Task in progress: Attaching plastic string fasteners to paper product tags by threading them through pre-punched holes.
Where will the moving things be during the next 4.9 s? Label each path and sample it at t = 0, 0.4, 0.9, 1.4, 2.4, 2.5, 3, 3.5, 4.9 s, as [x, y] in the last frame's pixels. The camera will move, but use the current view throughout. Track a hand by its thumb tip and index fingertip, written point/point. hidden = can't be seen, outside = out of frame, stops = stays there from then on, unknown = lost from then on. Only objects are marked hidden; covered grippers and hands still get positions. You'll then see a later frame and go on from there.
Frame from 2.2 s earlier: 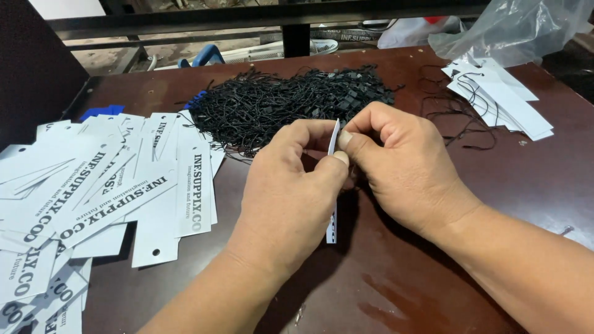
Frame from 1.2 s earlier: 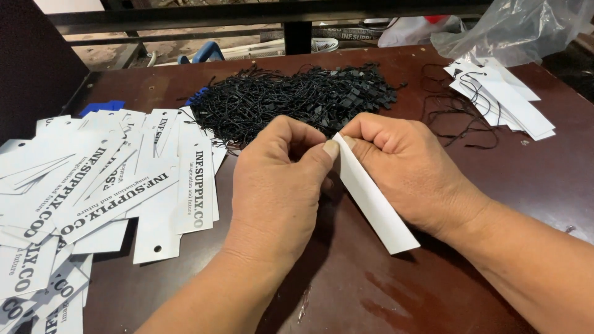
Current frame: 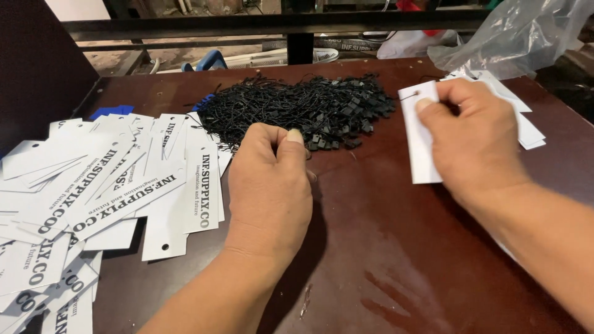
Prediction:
white paper tag: [422, 133] [466, 116] [533, 129] stops
black string fastener: [408, 96] [456, 82] [467, 90] hidden hidden hidden hidden hidden hidden
black string fastener: hidden hidden hidden [349, 144] [395, 118] [402, 116] [445, 116] [445, 113] [362, 158]
left hand: [293, 135]/[295, 156] [325, 156]/[323, 172] [323, 159]/[327, 174] [318, 155]/[321, 156] [316, 121]/[322, 122] [308, 114]/[312, 119] [284, 111]/[287, 111] [276, 116]/[282, 120] [299, 133]/[312, 132]
right hand: [424, 103]/[423, 101] [466, 82]/[474, 76] [513, 78]/[518, 68] [360, 144]/[355, 141] [431, 121]/[427, 111] [440, 122]/[440, 108] [478, 122]/[480, 102] [476, 115]/[472, 101] [415, 137]/[397, 126]

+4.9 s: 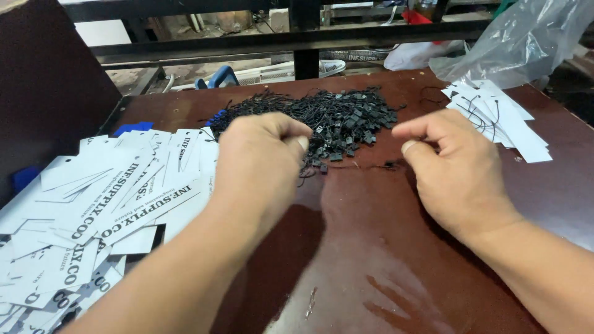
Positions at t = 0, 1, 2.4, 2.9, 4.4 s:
white paper tag: hidden hidden [328, 196] [326, 199] [365, 196]
black string fastener: [362, 166] [344, 185] [353, 176] [353, 173] [338, 171]
left hand: [302, 144]/[314, 142] [214, 162]/[192, 156] [348, 159]/[355, 148] [341, 154]/[346, 146] [333, 158]/[330, 173]
right hand: [413, 145]/[396, 135] [356, 167]/[358, 180] [359, 150]/[360, 165] [356, 154]/[359, 164] [357, 148]/[366, 185]

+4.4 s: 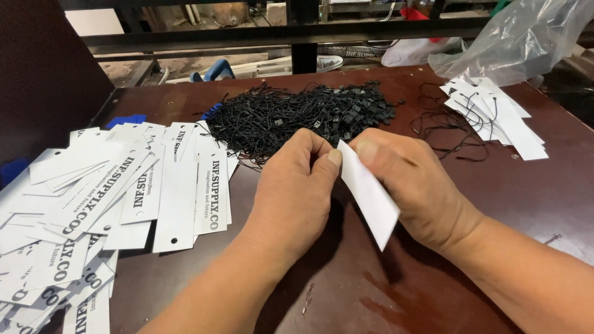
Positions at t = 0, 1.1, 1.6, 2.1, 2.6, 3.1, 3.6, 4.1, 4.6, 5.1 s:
white paper tag: [368, 193] [510, 126] [514, 142] stops
white paper tag: [212, 188] [212, 188] [212, 188] [212, 188] [212, 188] [212, 188] [212, 188] [212, 188] [189, 162] [287, 159]
black string fastener: [338, 167] [493, 93] [483, 102] [483, 102] [483, 102] hidden hidden hidden hidden hidden
black string fastener: hidden hidden hidden [324, 172] [323, 164] [425, 129] [311, 167] [303, 173] [322, 185] [330, 175]
left hand: [332, 154]/[329, 169] [324, 159]/[323, 175] [270, 149]/[277, 150] [285, 155]/[288, 155] [301, 165]/[318, 160] [273, 138]/[277, 146] [305, 154]/[307, 120] [295, 144]/[293, 113] [197, 154]/[174, 153] [281, 139]/[280, 126]
right hand: [357, 144]/[365, 182] [517, 100]/[525, 84] [393, 136]/[380, 128] [331, 167]/[342, 168] [332, 153]/[341, 158] [439, 129]/[437, 114] [317, 169]/[305, 154] [312, 172]/[314, 182] [320, 166]/[321, 178] [333, 153]/[330, 164]

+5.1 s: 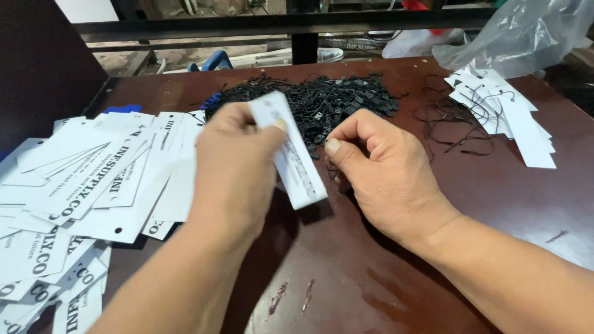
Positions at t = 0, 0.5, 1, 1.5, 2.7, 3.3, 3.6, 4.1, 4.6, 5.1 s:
white paper tag: [289, 151] [324, 195] [329, 197] [332, 199] [311, 201] [327, 213] [332, 210] [354, 206] [376, 166] [490, 130]
black string fastener: [331, 169] [334, 177] [335, 181] [323, 164] [322, 166] [320, 163] [320, 172] [322, 173] [352, 128] [473, 96]
left hand: [281, 131]/[279, 118] [325, 156]/[332, 155] [310, 152]/[317, 153] [315, 153]/[319, 162] [312, 150]/[323, 154] [316, 157]/[316, 166] [316, 157]/[315, 167] [314, 158]/[309, 168] [311, 156]/[306, 168] [354, 193]/[343, 195]
right hand: [335, 147]/[332, 158] [330, 152]/[331, 162] [324, 151]/[326, 167] [324, 150]/[327, 167] [324, 148]/[336, 173] [323, 161]/[321, 181] [325, 155]/[325, 176] [340, 179]/[326, 178] [373, 141]/[362, 125] [487, 102]/[489, 86]

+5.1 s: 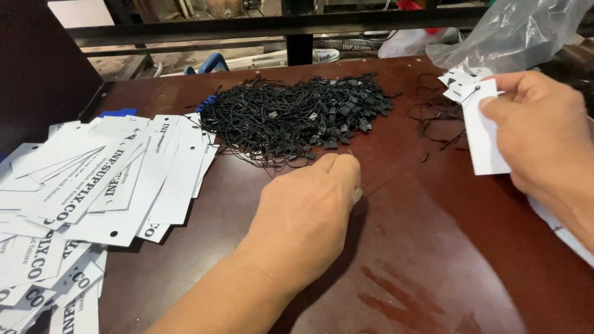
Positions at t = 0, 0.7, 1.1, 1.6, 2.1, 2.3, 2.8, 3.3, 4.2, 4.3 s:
white paper tag: [484, 128] [534, 124] stops
black string fastener: [467, 95] [487, 102] [503, 107] stops
black string fastener: hidden hidden hidden hidden hidden [313, 156] [316, 154] [326, 157] [314, 156] [315, 156]
left hand: [350, 192]/[340, 194] [311, 155]/[309, 168] [320, 166]/[317, 178] [327, 169]/[322, 180] [284, 154]/[288, 146] [276, 150]/[277, 138] [299, 161]/[307, 154] [315, 155]/[310, 161] [281, 136]/[286, 126] [292, 137]/[295, 127]
right hand: [481, 101]/[483, 85] [421, 111]/[412, 101] [369, 118]/[380, 130] [405, 118]/[386, 117] [348, 146]/[342, 144] [326, 160]/[313, 144] [336, 160]/[324, 154] [337, 160]/[332, 156] [339, 140]/[349, 150] [344, 135]/[353, 145]

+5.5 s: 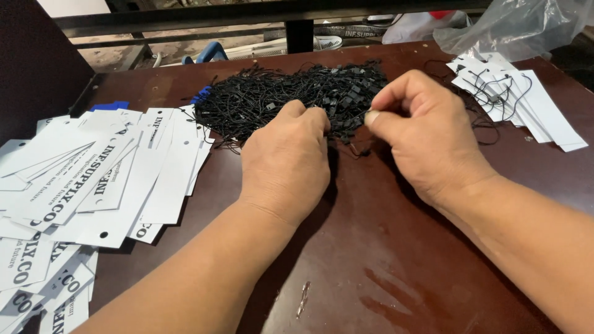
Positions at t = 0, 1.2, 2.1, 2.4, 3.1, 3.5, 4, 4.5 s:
white paper tag: [175, 178] [175, 178] [175, 178] [175, 178] [175, 178] [175, 178] [171, 152] [160, 122]
black string fastener: [357, 147] [361, 122] [332, 147] [316, 173] [324, 157] [319, 162] stops
left hand: [309, 140]/[316, 142] [351, 88]/[348, 92] [314, 152]/[339, 144] [305, 171]/[303, 140] [197, 154]/[155, 154] [204, 161]/[170, 180] [187, 159]/[178, 156] [143, 119]/[145, 134]
right hand: [369, 117]/[376, 112] [364, 90]/[367, 91] [342, 136]/[326, 116] [321, 170]/[317, 167] [328, 162]/[333, 177] [324, 168]/[329, 182] stops

